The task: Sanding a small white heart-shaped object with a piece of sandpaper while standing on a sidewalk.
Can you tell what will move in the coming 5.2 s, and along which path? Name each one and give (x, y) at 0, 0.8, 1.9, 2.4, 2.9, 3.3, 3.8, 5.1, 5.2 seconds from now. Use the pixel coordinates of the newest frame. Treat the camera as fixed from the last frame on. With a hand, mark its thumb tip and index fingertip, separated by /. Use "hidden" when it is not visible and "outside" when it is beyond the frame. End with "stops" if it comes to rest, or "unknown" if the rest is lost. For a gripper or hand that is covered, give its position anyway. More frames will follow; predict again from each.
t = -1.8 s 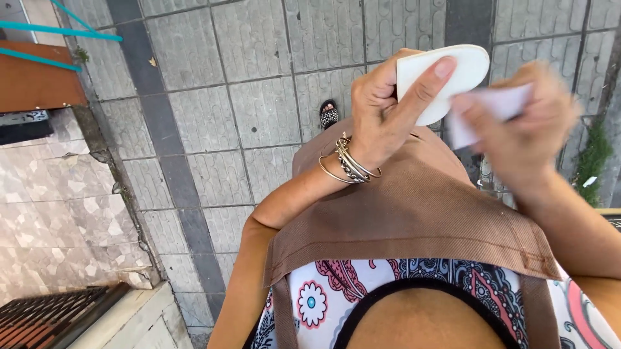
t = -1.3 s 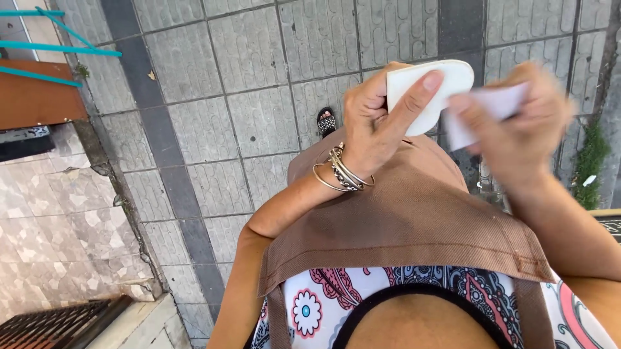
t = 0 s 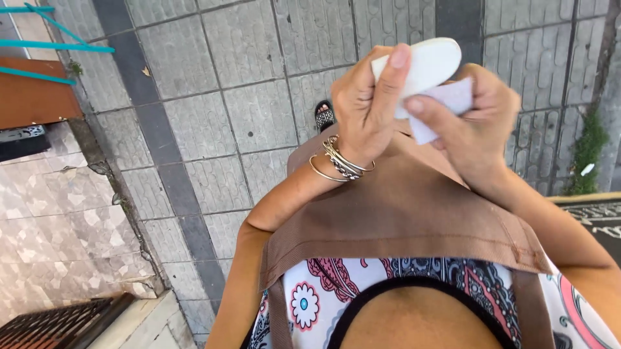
white heart-shaped piece: (415, 73) (415, 68) (409, 84) (409, 82) (410, 83) (405, 83) (409, 79) (413, 82) (412, 86)
pale lilac sandpaper: (441, 109) (434, 116) (461, 103) (467, 92) (468, 79) (473, 84) (481, 79) (462, 101) (473, 99)
left hand: (402, 62)/(411, 68) (400, 60)/(410, 68) (396, 67)/(405, 79) (398, 67)/(409, 76) (404, 67)/(411, 76) (396, 66)/(401, 83) (403, 59)/(406, 78) (412, 75)/(420, 63) (410, 72)/(418, 77)
right hand: (414, 91)/(442, 92) (411, 97)/(436, 98) (430, 80)/(473, 103) (437, 70)/(483, 94) (439, 60)/(476, 83) (436, 61)/(479, 85) (453, 70)/(484, 66) (428, 96)/(457, 96) (435, 89)/(473, 97)

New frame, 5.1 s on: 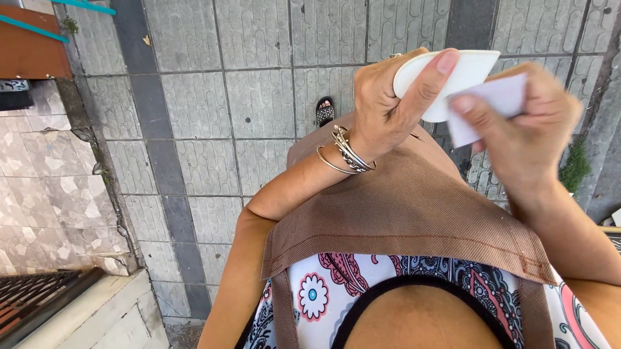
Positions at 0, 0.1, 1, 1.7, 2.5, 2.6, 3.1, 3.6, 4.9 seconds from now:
pale lilac sandpaper: (487, 108) (499, 106) (465, 134) (464, 124) (523, 92) (472, 120) (481, 119) (462, 127) (474, 115)
left hand: (447, 73)/(457, 62) (447, 69)/(451, 76) (456, 70)/(426, 106) (451, 62)/(446, 82) (454, 64)/(440, 96) (449, 60)/(431, 95) (454, 60)/(439, 89) (446, 58)/(436, 85) (449, 60)/(434, 92)
right hand: (454, 98)/(482, 102) (463, 92)/(500, 105) (444, 116)/(475, 126) (435, 115)/(458, 121) (475, 87)/(510, 92) (452, 102)/(485, 110) (457, 103)/(489, 109) (441, 108)/(475, 115) (451, 98)/(479, 110)

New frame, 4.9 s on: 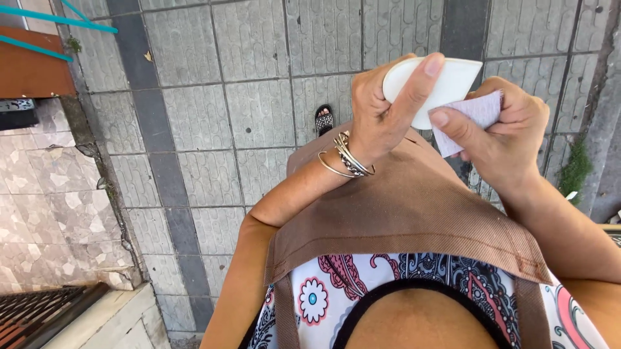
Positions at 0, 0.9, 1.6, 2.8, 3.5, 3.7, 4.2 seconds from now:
white heart-shaped piece: (433, 87) (435, 87) (442, 98) (465, 85) (461, 86) (469, 89) (469, 97)
pale lilac sandpaper: (466, 121) (461, 94) (536, 50) (502, 85) (491, 83) (507, 96) (509, 137)
left hand: (436, 71)/(424, 101) (438, 82)/(438, 79) (446, 97)/(439, 95) (457, 98)/(458, 77) (466, 95)/(467, 82) (465, 94)/(466, 83) (450, 84)/(471, 96)
right hand: (442, 105)/(471, 116) (471, 92)/(459, 84) (553, 52)/(547, 76) (501, 82)/(500, 66) (501, 87)/(492, 65) (511, 86)/(501, 76) (496, 128)/(516, 126)

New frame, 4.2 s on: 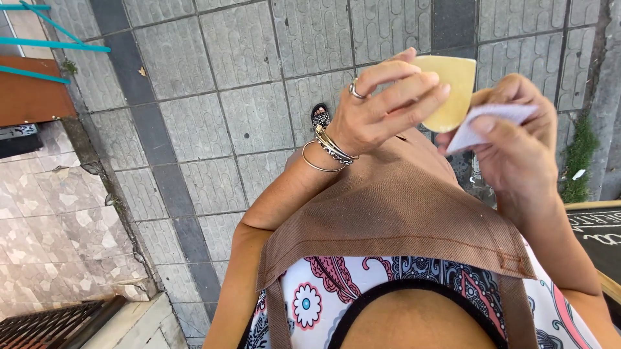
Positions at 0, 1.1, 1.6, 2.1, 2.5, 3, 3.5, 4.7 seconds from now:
white heart-shaped piece: (443, 89) (444, 79) (431, 74) (420, 69) (427, 66) (422, 71) (422, 70) (411, 76)
pale lilac sandpaper: (488, 125) (507, 81) (483, 75) (463, 87) (465, 72) (469, 79) (453, 102) (453, 114)
left hand: (424, 77)/(444, 89) (432, 86)/(434, 74) (425, 79)/(428, 60) (411, 75)/(413, 71) (418, 74)/(423, 63) (407, 76)/(413, 65) (408, 79)/(415, 68) (416, 70)/(411, 63)
right hand: (474, 118)/(495, 114) (472, 77)/(498, 79) (447, 71)/(467, 79) (439, 70)/(461, 91) (443, 60)/(465, 88) (437, 68)/(460, 89) (431, 90)/(462, 114) (434, 100)/(454, 114)

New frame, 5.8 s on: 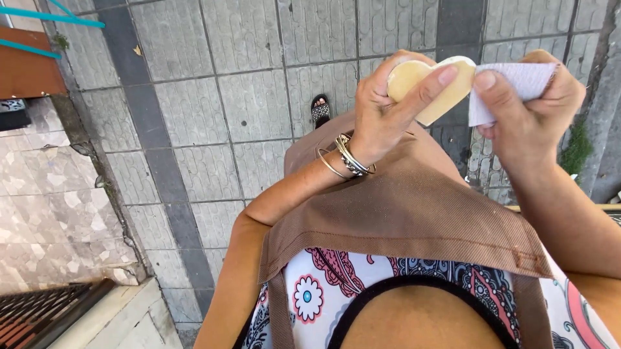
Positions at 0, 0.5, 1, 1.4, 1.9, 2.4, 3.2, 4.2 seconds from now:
white heart-shaped piece: (433, 88) (433, 86) (434, 66) (436, 73) (432, 67) (406, 79) (541, 116) (599, 151)
pale lilac sandpaper: (509, 89) (508, 84) (474, 101) (487, 82) (479, 92) (497, 96) (527, 174) (574, 205)
left hand: (446, 78)/(435, 76) (451, 78)/(439, 76) (433, 71)/(432, 64) (436, 77)/(437, 68) (426, 69)/(428, 58) (396, 69)/(402, 67) (503, 92)/(534, 55) (521, 117)/(536, 56)
right hand: (465, 93)/(495, 82) (493, 68)/(504, 74) (459, 83)/(480, 100) (461, 72)/(486, 92) (454, 81)/(484, 95) (482, 85)/(474, 97) (552, 150)/(520, 170) (610, 181)/(556, 194)

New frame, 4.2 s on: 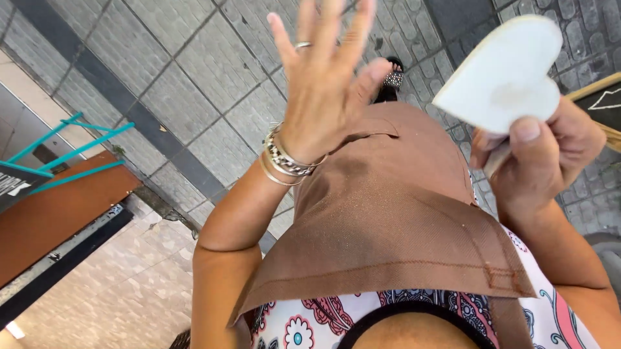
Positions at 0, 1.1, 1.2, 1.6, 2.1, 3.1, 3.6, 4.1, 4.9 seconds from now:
white heart-shaped piece: (503, 78) (293, 121) (293, 118) (265, 108) (276, 114) (240, 120) (240, 124) (241, 121) (245, 110)
pale lilac sandpaper: (498, 158) (369, 143) hidden hidden hidden hidden hidden hidden hidden
dark brown sandpaper: hidden hidden hidden hidden hidden (316, 105) (250, 117) (249, 106) (256, 116)
left hand: (396, 80)/(381, 0) (292, 141)/(288, 122) (283, 127)/(287, 117) (260, 116)/(263, 105) (265, 122)/(274, 107) (226, 136)/(236, 110) (228, 118)/(230, 89) (209, 107)/(246, 58) (220, 106)/(262, 65)
right hand: (516, 120)/(485, 145) (385, 145)/(374, 145) (380, 148)/(359, 143) (345, 145)/(333, 139) (311, 134)/(327, 128) (293, 101)/(319, 83) (258, 156)/(240, 98) (266, 112)/(251, 106) (279, 151)/(260, 144)

